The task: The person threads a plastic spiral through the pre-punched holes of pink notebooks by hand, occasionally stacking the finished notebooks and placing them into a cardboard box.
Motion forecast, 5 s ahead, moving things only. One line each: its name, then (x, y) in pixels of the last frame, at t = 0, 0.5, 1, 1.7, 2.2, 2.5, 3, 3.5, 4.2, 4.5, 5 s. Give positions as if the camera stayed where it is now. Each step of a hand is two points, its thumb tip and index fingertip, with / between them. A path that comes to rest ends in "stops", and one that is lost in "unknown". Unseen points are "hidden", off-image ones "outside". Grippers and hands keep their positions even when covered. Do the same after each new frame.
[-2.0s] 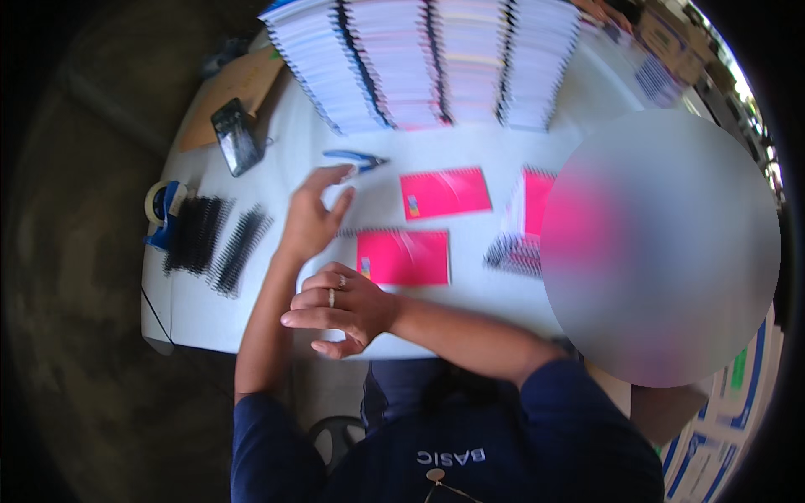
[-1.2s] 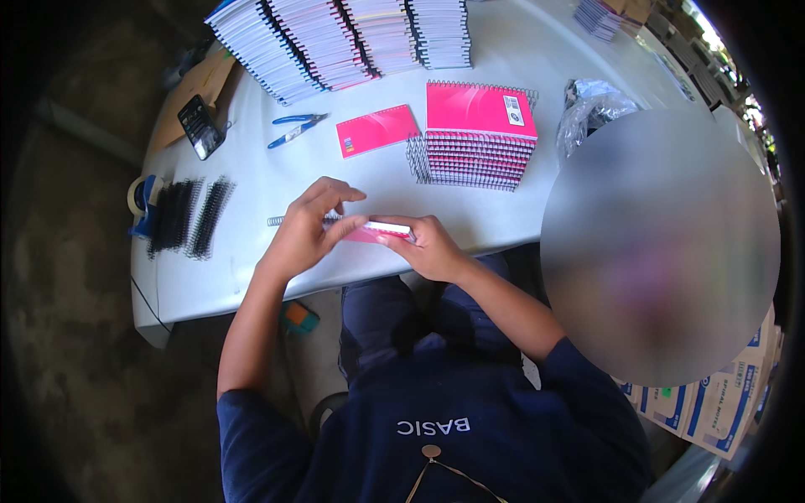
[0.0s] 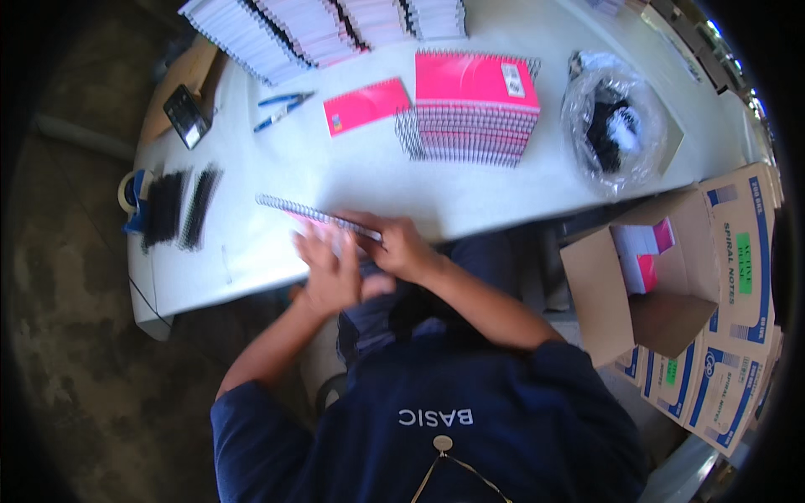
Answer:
pink notebook: (337, 229) (349, 227) (347, 225) (440, 122) (481, 79) stops
pink notebook: (366, 106) (366, 106) (366, 106) (366, 106) (366, 106) (368, 102) (363, 267) (362, 202) (369, 195) (364, 194) (362, 194)
black spiral coil: (318, 216) (318, 219) (323, 223) (430, 117) (481, 56) stops
black spiral coil: hidden hidden hidden hidden hidden hidden hidden hidden (233, 181) (189, 198) (296, 196)
left hand: (391, 286)/(345, 231) (360, 224)/(358, 198) (348, 234)/(348, 211) (388, 146)/(377, 109) (420, 85)/(414, 84) (357, 97)/(346, 70) (346, 275)/(330, 225) (238, 188)/(227, 174) (228, 169)/(239, 180) (174, 178)/(194, 182) (295, 197)/(297, 209)
right hand: (353, 240)/(340, 208) (354, 227)/(352, 217) (348, 232)/(343, 219) (478, 132)/(481, 100) (522, 101)/(539, 75) (532, 143)/(560, 102) (369, 266)/(360, 249) (372, 207)/(354, 186) (381, 199)/(367, 181) (377, 199)/(362, 180) (378, 199)/(360, 178)

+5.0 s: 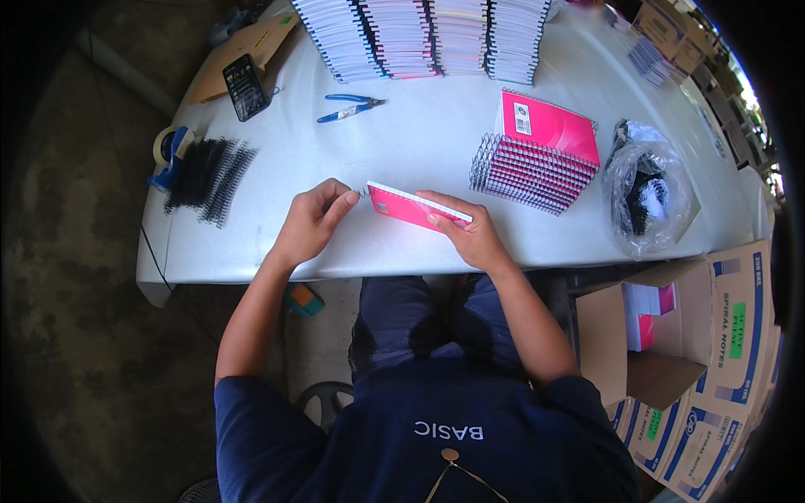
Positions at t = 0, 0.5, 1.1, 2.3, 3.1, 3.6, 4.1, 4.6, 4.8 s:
pink notebook: (415, 209) (419, 213) (401, 263) (409, 268) (412, 241) (425, 239) (426, 245) (549, 76) (562, 123)
black spiral coil: (352, 195) (347, 193) (323, 232) (344, 220) (389, 223) (389, 223) (391, 232) (574, 63) (565, 103)
left hand: (353, 196)/(349, 208) (362, 214)/(361, 185) (395, 314)/(361, 248) (417, 313)/(381, 231) (434, 273)/(421, 222) (431, 247)/(443, 231) (436, 252)/(435, 240) (541, 99)/(531, 76) (560, 143)/(561, 123)
right hand: (432, 217)/(419, 193) (429, 221)/(417, 200) (407, 264)/(393, 242) (406, 272)/(391, 248) (412, 250)/(407, 221) (411, 246)/(407, 236) (411, 246)/(400, 235) (616, 144)/(625, 124) (608, 151)/(599, 131)

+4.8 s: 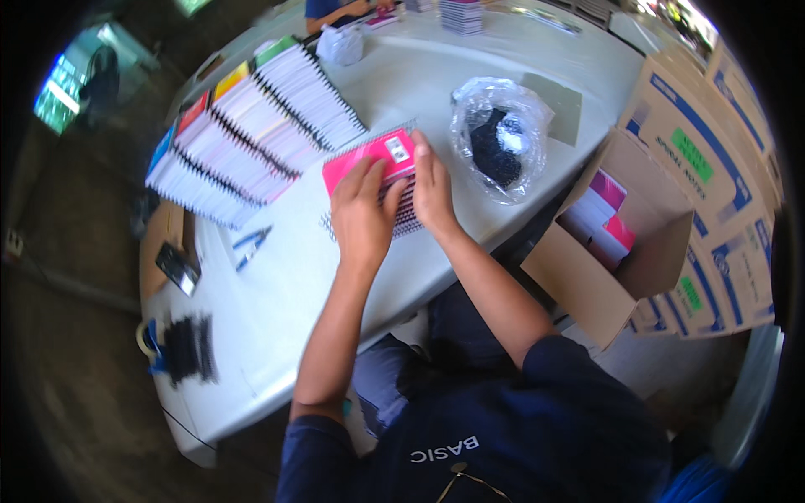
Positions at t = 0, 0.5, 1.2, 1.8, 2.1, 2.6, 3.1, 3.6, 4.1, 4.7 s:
clear plastic bag of black scraps: (499, 140) (499, 140) (520, 101) stops
left hand: (380, 177)/(370, 161) (281, 211)/(278, 207) (288, 230)/(291, 226) (379, 303)/(356, 292) (407, 297)/(379, 281) stops
right hand: (425, 146)/(417, 131) (426, 163)/(428, 154) (472, 138)/(490, 126) (621, 225)/(612, 225) (612, 230)/(598, 237) (610, 223)/(602, 231) (612, 222)/(603, 235) (612, 222)/(599, 242) stops

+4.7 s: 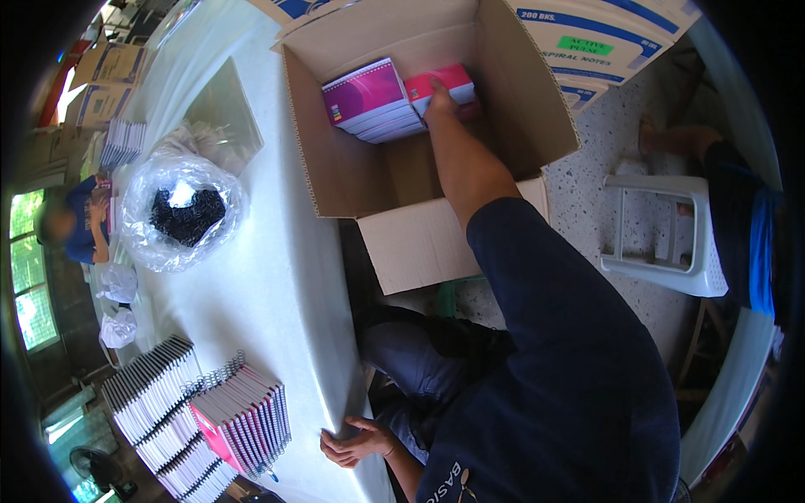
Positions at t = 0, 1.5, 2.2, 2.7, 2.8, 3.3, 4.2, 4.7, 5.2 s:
stack of unbound pink notebooks: (439, 89) (275, 466) (266, 483) stops
pink notebook: hidden (269, 458) (282, 482) (326, 468) (326, 462) (318, 462) (324, 463) (348, 478) (352, 477)
black spiral coil: hidden hidden hidden hidden hidden outside (316, 491) (333, 496) (336, 499)
left hand: (346, 419)/(320, 435) (269, 481)/(278, 461) (306, 489)/(292, 488) outside (315, 501)/outside outside (325, 488)/(313, 487) (344, 470)/outside (376, 475)/(322, 500)
right hand: (429, 79)/(442, 100) (328, 463)/(311, 430) (316, 465)/(313, 457) (327, 462)/(316, 464) (330, 458)/(317, 460) (320, 457)/(307, 459) (327, 457)/(313, 462) (351, 464)/(332, 480) (349, 466)/(332, 482)

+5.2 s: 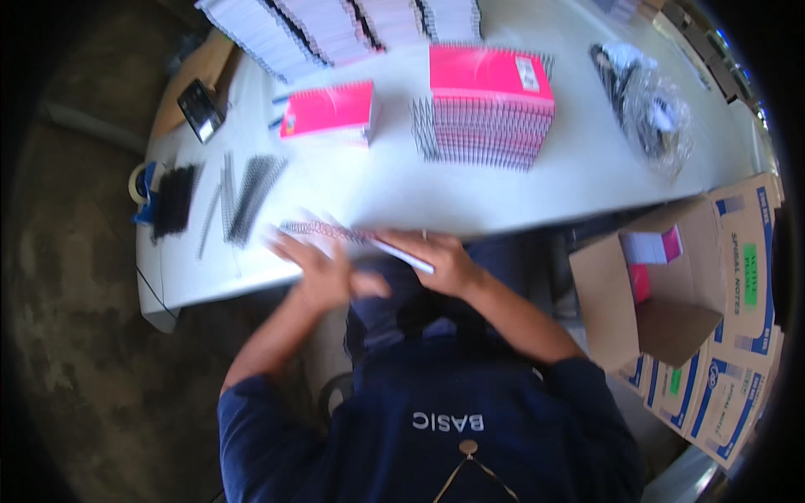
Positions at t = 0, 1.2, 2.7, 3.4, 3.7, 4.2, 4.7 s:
pink notebook: (390, 251) (389, 222) (469, 122) (484, 65) (493, 67) stops
pink notebook: hidden hidden hidden hidden hidden (357, 167) (385, 205)
black spiral coil: (324, 230) (362, 206) (441, 117) (485, 42) (495, 45) stops
left hand: (388, 282)/(328, 210) (425, 266)/(403, 211) (496, 128)/(482, 110) (437, 80)/(420, 76) (436, 78)/(426, 80) (353, 199)/(367, 172) (297, 198)/(288, 178)
right hand: (401, 243)/(380, 225) (393, 230)/(386, 199) (467, 139)/(491, 81) (546, 90)/(548, 63) (543, 99)/(555, 77) (453, 174)/(423, 163) (404, 214)/(384, 190)

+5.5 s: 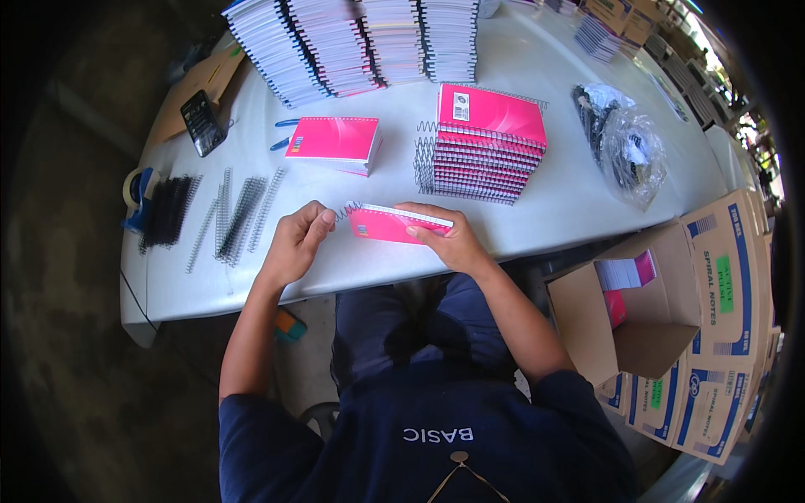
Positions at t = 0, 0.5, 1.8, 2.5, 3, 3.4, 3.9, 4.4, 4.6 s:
pink notebook: (398, 225) (400, 221) (399, 226) (377, 249) (425, 219) (445, 230) (377, 240) stops
black spiral coil: (337, 214) (328, 211) (321, 213) (304, 228) (344, 175) (355, 185) (303, 233) (303, 221) (319, 224)
black spiral coil: (265, 209) (303, 197) (340, 225) (340, 225) (332, 193) (253, 193) hidden hidden hidden
left hand: (330, 214)/(326, 230) (325, 208)/(322, 233) (339, 215)/(329, 205) (362, 259)/(297, 213) (315, 215)/(309, 193) (257, 209)/(253, 200) (329, 236)/(328, 225) (330, 223)/(331, 211) (334, 236)/(335, 201)
right hand: (410, 231)/(398, 207) (413, 229)/(400, 209) (411, 232)/(399, 213) (398, 258)/(389, 236) (440, 228)/(435, 210) (456, 236)/(451, 218) (389, 240)/(380, 225) (390, 240)/(381, 224) (392, 245)/(383, 226)

